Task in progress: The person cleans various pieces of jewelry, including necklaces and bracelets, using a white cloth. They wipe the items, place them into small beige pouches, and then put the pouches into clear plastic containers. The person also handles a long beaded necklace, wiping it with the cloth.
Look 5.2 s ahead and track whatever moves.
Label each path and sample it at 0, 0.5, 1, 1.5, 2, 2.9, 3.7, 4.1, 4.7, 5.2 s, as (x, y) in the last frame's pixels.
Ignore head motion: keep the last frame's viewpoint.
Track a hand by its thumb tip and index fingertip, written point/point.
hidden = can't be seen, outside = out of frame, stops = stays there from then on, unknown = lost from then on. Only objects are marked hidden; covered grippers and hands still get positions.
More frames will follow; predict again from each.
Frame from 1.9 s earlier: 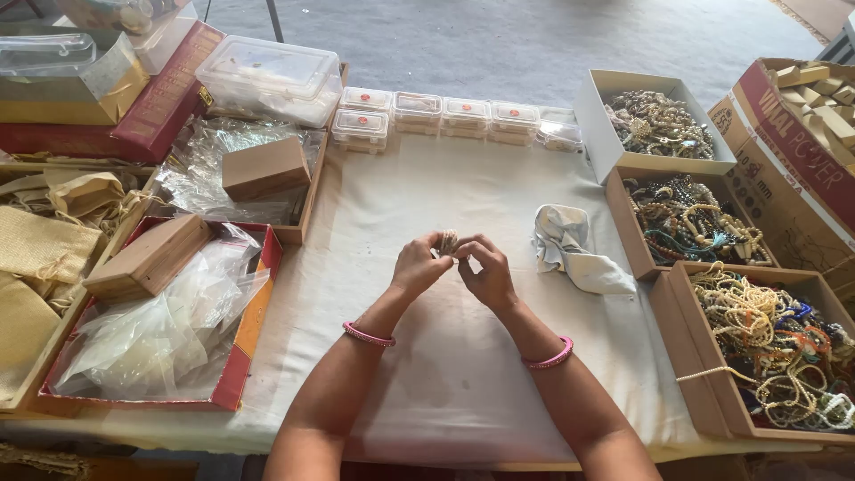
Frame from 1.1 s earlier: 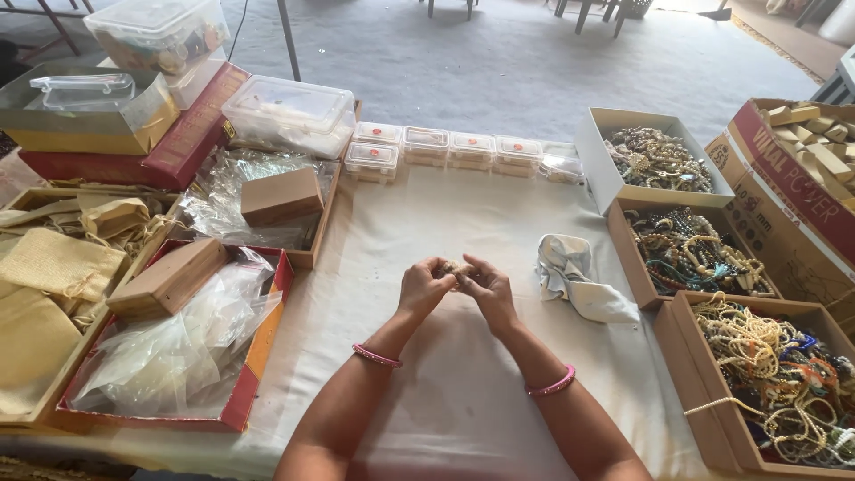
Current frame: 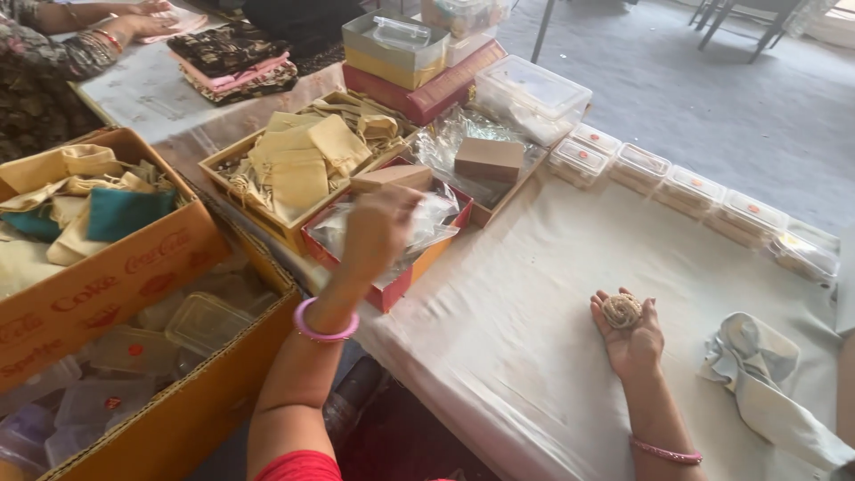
small clear plastic bag: hidden hidden hidden hidden hidden hidden (361, 200) (368, 218) (359, 210) (347, 204)
left hand: (415, 206)/(420, 194) (450, 260)/(450, 243) (466, 238)/(475, 224) (505, 242)/(512, 238) (400, 201)/(420, 172) (413, 278)/(394, 267) (342, 197)/(338, 200) (363, 216)/(351, 213) (345, 207)/(352, 199) (332, 201)/(348, 202)

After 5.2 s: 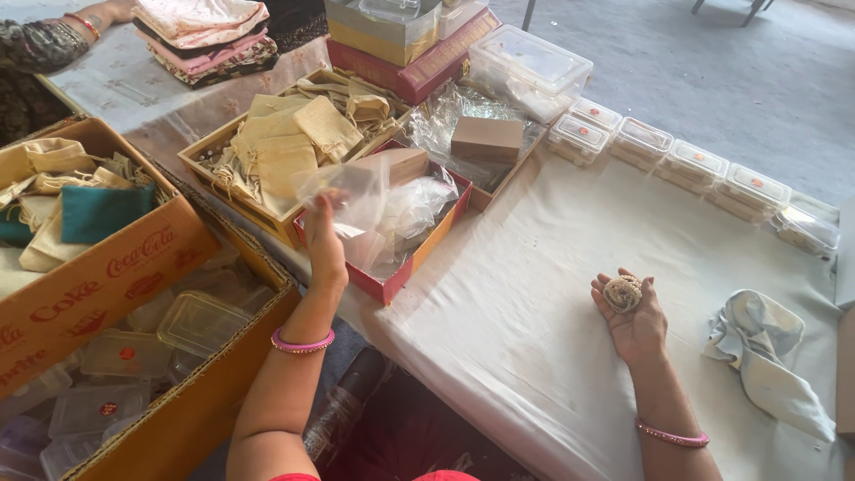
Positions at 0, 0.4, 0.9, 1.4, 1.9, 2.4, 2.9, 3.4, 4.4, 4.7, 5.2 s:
coiled beige bead necklace: (623, 293) (626, 300) (658, 306) (654, 305) (649, 305) (648, 309) (626, 294) (627, 281) (604, 290) (613, 304) (603, 318)
small clear plastic bag: (342, 198) (384, 225) (611, 272) (596, 251) (604, 266) (595, 251) (601, 255) (607, 256) (616, 283) (626, 291) (618, 297)
left hand: (326, 196)/(343, 195) (383, 234)/(393, 222) (602, 259)/(614, 220) (612, 283)/(605, 279) (626, 293)/(622, 287) (608, 272)/(611, 272) (605, 292)/(630, 274) (617, 287)/(641, 266) (619, 267)/(646, 269) (630, 265)/(659, 266) (638, 266)/(643, 268)
right hand: (653, 279)/(619, 272) (654, 287)/(623, 279) (691, 298)/(670, 283) (696, 302)/(667, 288) (646, 292)/(652, 291) (662, 289)/(660, 288) (685, 285)/(639, 274) (628, 287)/(647, 269) (626, 289)/(653, 274) (631, 287)/(667, 252) (662, 273)/(657, 275)

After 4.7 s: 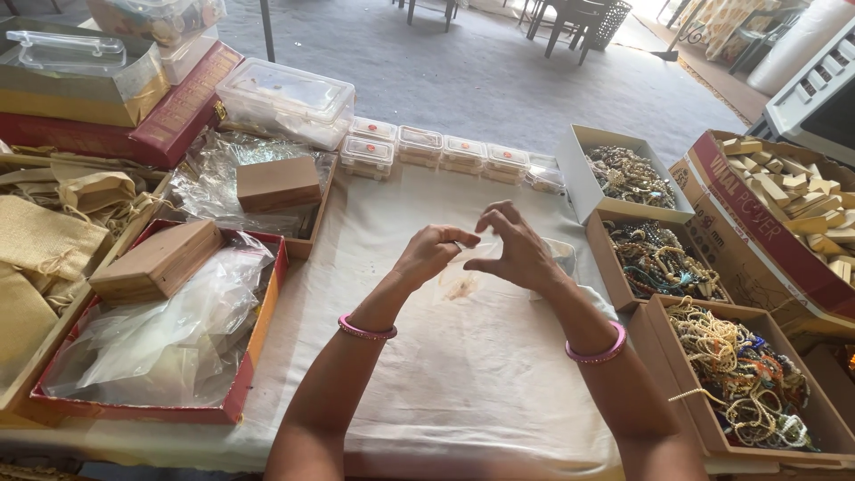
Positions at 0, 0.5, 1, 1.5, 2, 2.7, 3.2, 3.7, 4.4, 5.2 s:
coiled beige bead necklace: (460, 287) (456, 300) (457, 274) (459, 263) (449, 262) (446, 256) (450, 263) (440, 259) hidden hidden
small clear plastic bag: (464, 271) (458, 277) (459, 259) (461, 244) (461, 248) (455, 242) (458, 240) (440, 249) (439, 277) (460, 279)
beige drawstring pouch: (16, 318) (16, 318) (16, 318) (16, 318) (16, 318) (16, 318) (16, 318) (16, 318) (16, 318) outside
left hand: (457, 248)/(477, 240) (461, 245)/(465, 245) (450, 259)/(459, 242) (457, 263)/(463, 241) (459, 272)/(460, 263) (433, 232)/(449, 231) (458, 248)/(460, 253) (430, 249)/(440, 247) (435, 268)/(438, 268) outside
right hand: (466, 267)/(478, 228) (480, 243)/(477, 246) (480, 235)/(484, 233) (481, 228)/(485, 226) (469, 243)/(479, 217) (469, 219)/(468, 219) (472, 243)/(483, 233) (447, 277)/(450, 256) (465, 285)/(451, 272) (474, 290)/(462, 279)

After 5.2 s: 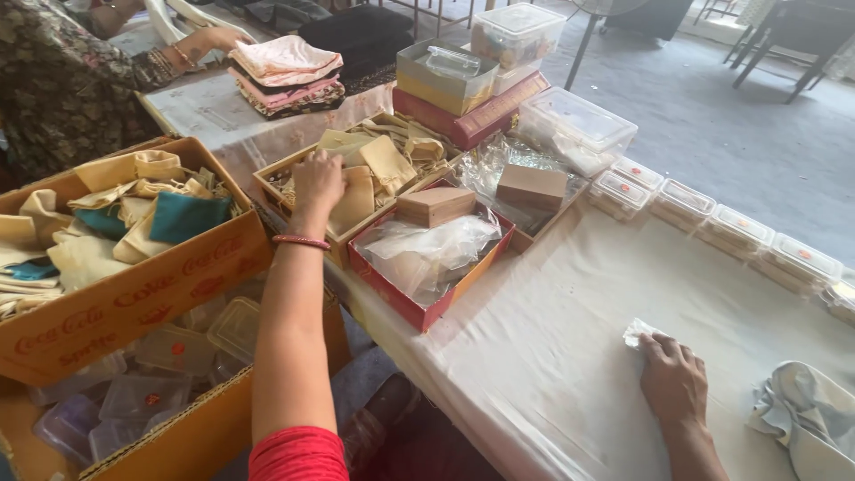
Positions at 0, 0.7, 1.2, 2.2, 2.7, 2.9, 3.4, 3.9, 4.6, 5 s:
small clear plastic bag: (643, 335) (646, 333) (714, 336) (644, 374) hidden hidden hidden hidden hidden hidden
beige drawstring pouch: (347, 196) (599, 205) (658, 299) (659, 295) (644, 287) (640, 286) (634, 281) (629, 279) (635, 286) (646, 294)
left hand: (344, 181)/(338, 165) (602, 220)/(602, 221) (657, 341)/(643, 345) (645, 353)/(667, 347) (638, 342)/(642, 330) (633, 340)/(653, 319) (631, 336)/(638, 300) (629, 331)/(643, 303) (630, 324)/(630, 312) (603, 315)/(611, 306)
right hand: (652, 353)/(645, 336) (659, 352)/(648, 333) (722, 349)/(743, 336) (663, 352)/(672, 355) (642, 346)/(647, 338) (646, 360)/(644, 339) (640, 354)/(639, 330) (641, 336)/(646, 310) (645, 348)/(652, 333) (667, 352)/(665, 345)

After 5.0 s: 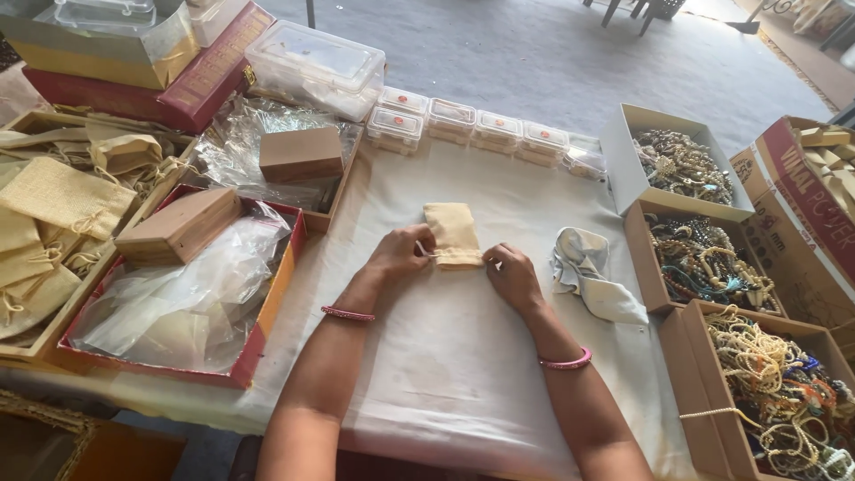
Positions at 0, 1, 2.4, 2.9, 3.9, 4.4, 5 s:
beige drawstring pouch: (453, 234) (456, 236) (454, 238) (460, 243) (465, 249) (470, 216) (463, 241)
left hand: (429, 256)/(432, 245) (440, 248)/(443, 243) (441, 261)/(443, 250) (435, 257)/(445, 256) (462, 265)/(461, 234) (454, 229)/(451, 222) (449, 251)/(445, 243)
right hand: (489, 263)/(485, 258) (490, 260)/(482, 250) (473, 272)/(460, 264) (472, 278)/(455, 275) (489, 251)/(483, 248) (492, 240)/(493, 232) (480, 257)/(481, 253)

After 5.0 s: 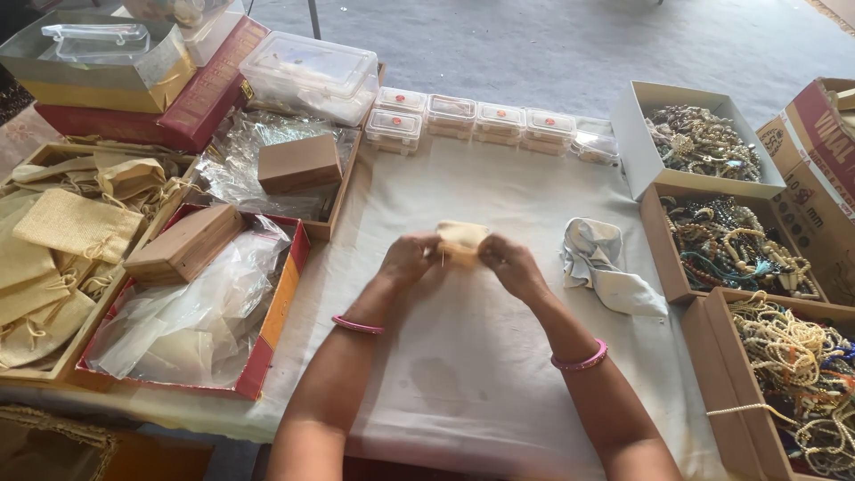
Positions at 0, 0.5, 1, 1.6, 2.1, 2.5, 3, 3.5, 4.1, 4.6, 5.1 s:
beige drawstring pouch: (462, 240) (462, 258) (462, 259) (462, 255) (458, 266) (461, 273) (472, 282) (471, 269) (473, 271) (470, 256) (469, 249)
white cloth: (608, 269) (608, 269) (608, 269) (608, 269) (608, 269) (608, 269) (608, 269) (608, 269) (608, 269) (594, 257) (499, 264)
left hand: (448, 252)/(444, 245) (453, 251)/(447, 248) (446, 248)/(451, 249) (456, 260)/(446, 249) (451, 249)/(445, 247) (461, 276)/(447, 264) (471, 279)/(469, 274) (468, 258)/(458, 260) (471, 257)/(462, 243) (455, 259)/(467, 238) (458, 263)/(461, 237)
right hand: (480, 256)/(481, 251) (475, 255)/(476, 242) (479, 256)/(477, 245) (473, 265)/(478, 241) (474, 263)/(473, 257) (476, 262)/(476, 258) (479, 260)/(475, 258) (484, 251)/(484, 251) (485, 254)/(479, 240) (562, 241)/(551, 220) (492, 283)/(475, 276)

